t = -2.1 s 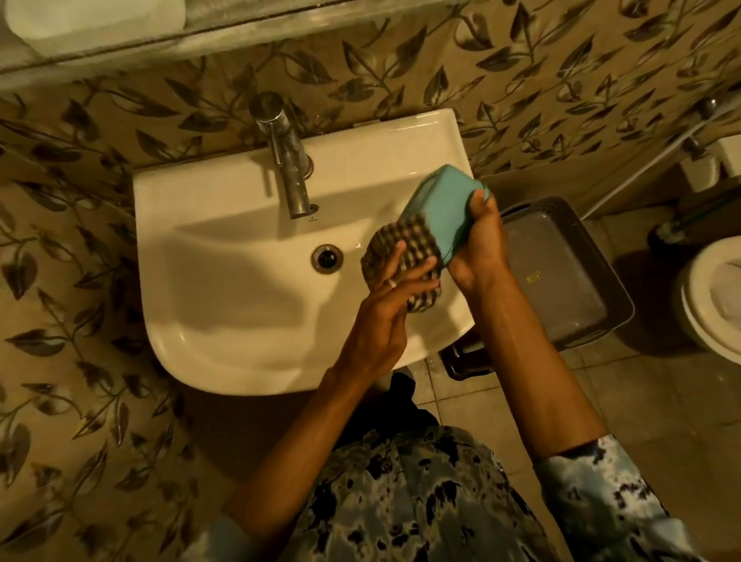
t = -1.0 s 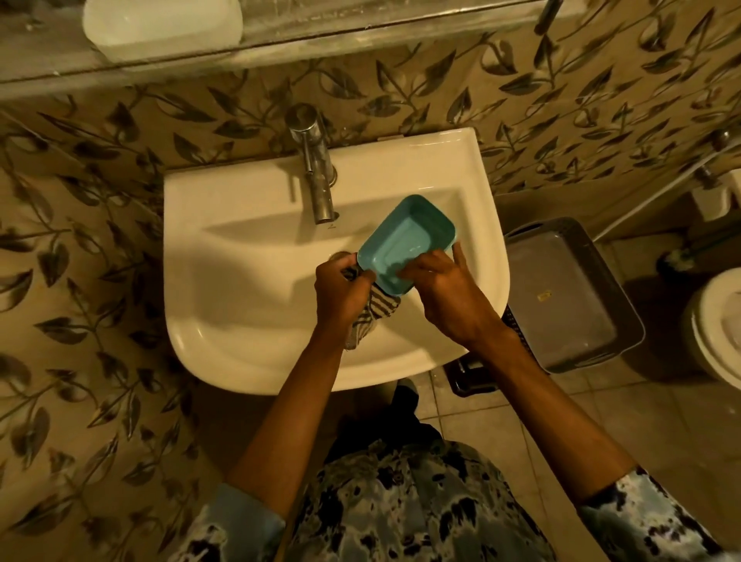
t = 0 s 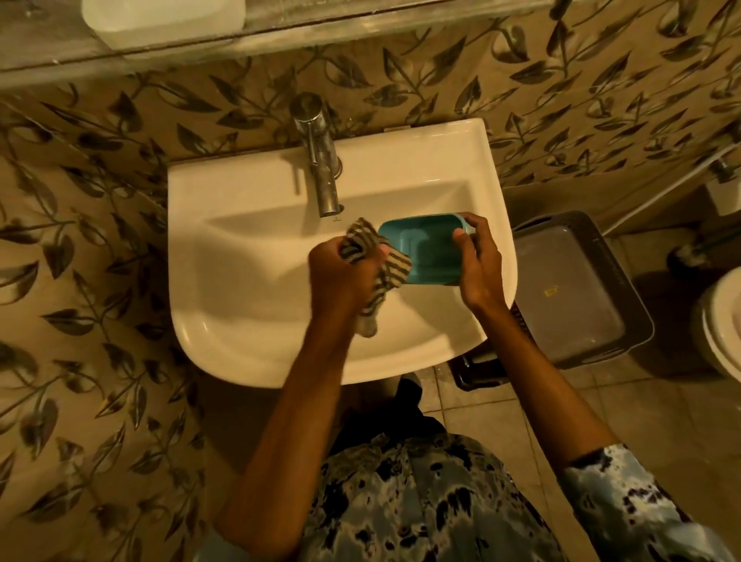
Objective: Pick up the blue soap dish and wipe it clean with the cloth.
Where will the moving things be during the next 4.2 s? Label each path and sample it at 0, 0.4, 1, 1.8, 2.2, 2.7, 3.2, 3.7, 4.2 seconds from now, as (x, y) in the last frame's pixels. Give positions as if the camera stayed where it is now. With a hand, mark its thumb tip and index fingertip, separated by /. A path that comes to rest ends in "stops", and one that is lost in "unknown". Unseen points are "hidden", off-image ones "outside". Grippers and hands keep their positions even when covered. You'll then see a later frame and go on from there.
blue plastic soap dish: (425, 248) (408, 236) (435, 237) (444, 225) (453, 248) (467, 233) (465, 254) (455, 261) (435, 263)
checkered cloth: (376, 267) (370, 275) (377, 259) (433, 244) (462, 267) (448, 250) (453, 275) (398, 197) (365, 276)
left hand: (383, 248)/(376, 244) (444, 251)/(450, 250) (441, 267)/(432, 240) (455, 217)/(463, 216) (439, 286)/(472, 277) (452, 267)/(485, 247) (419, 290)/(462, 275) (355, 195)/(372, 164) (407, 293)/(414, 286)
right hand: (459, 228)/(455, 216) (453, 236)/(446, 220) (477, 228)/(469, 212) (491, 235)/(480, 220) (500, 233)/(479, 225) (515, 208)/(497, 198) (507, 223)/(482, 221) (485, 215)/(470, 225) (449, 224)/(440, 223)

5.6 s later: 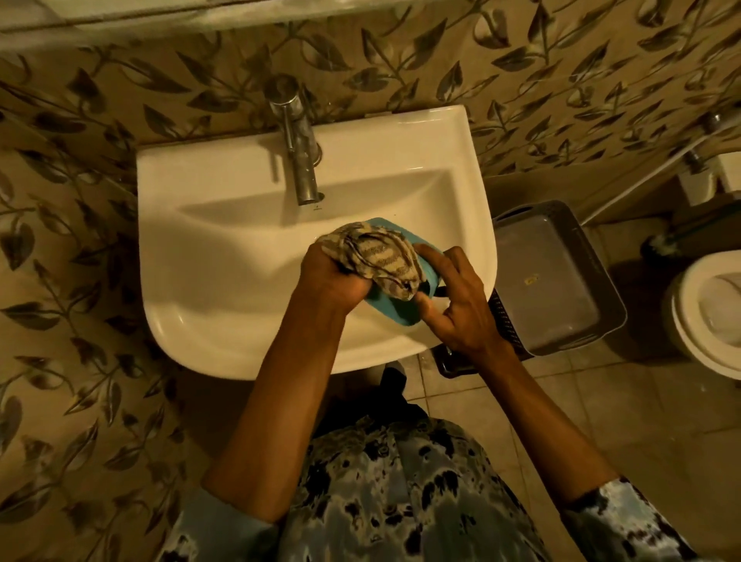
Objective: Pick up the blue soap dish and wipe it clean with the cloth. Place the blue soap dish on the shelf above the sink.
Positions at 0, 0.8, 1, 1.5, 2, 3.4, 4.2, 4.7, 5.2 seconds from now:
blue plastic soap dish: (401, 284) (401, 272) (428, 270) (428, 253) (421, 235) (367, 173) outside outside outside
checkered cloth: (375, 257) (404, 242) (393, 259) (401, 219) (408, 290) (131, 137) stops
left hand: (351, 238)/(379, 220) (372, 224)/(396, 216) (378, 215)/(381, 206) (396, 255)/(423, 233) (389, 257)/(411, 250) (282, 156)/(287, 130) outside outside outside
right hand: (415, 291)/(420, 242) (420, 265)/(422, 227) (448, 259)/(439, 234) (464, 221)/(448, 215) (457, 215)/(448, 210) (425, 138)/(415, 146) outside outside outside

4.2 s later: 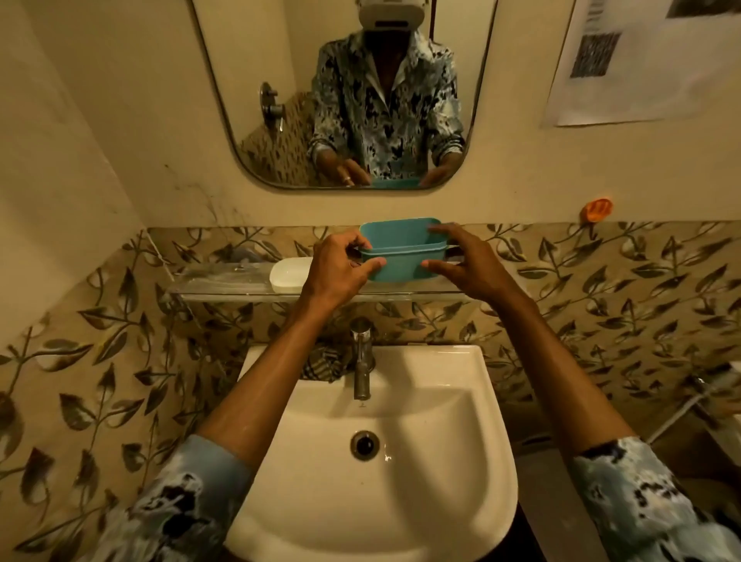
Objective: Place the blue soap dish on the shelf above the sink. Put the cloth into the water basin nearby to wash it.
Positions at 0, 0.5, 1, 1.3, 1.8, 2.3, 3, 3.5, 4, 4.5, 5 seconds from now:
blue plastic soap dish: (403, 249) (397, 262) (393, 264) (395, 264) (395, 264) (395, 264) (395, 264) (395, 264) (395, 264) hidden hidden
checkered cloth: (323, 363) (323, 363) (323, 363) (323, 363) (315, 351) (316, 355) (323, 423) (477, 516) outside (613, 470) (571, 509)
left hand: (384, 260)/(372, 251) (375, 274)/(372, 263) (367, 280)/(361, 256) (323, 305)/(325, 300) (322, 363)/(308, 358) (302, 352)/(296, 353) (325, 373)/(348, 380) (446, 499)/(460, 479) outside (572, 465)/(557, 456) unknown
right hand: (423, 265)/(429, 229) (422, 274)/(427, 258) (419, 279)/(427, 253) (437, 281)/(456, 252) (401, 403)/(404, 390) (407, 418)/(411, 406) (351, 422)/(342, 419) (522, 531)/(527, 479) outside (634, 487)/(624, 471) (622, 551)/(623, 548)

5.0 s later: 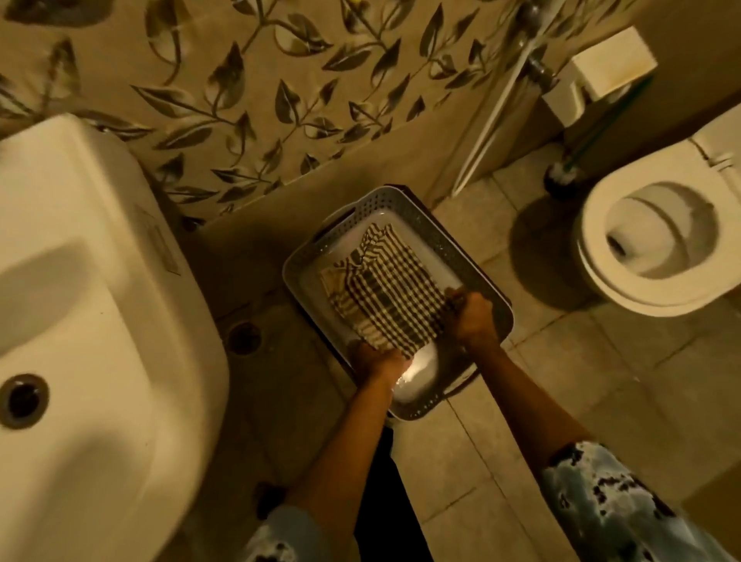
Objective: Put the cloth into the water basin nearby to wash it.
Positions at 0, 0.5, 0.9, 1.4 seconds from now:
checkered cloth: (384, 290) (396, 297) (405, 300) (398, 299)
right hand: (441, 307)/(444, 301) (467, 312)/(472, 310) (439, 330)/(445, 322) (423, 360)/(434, 331)

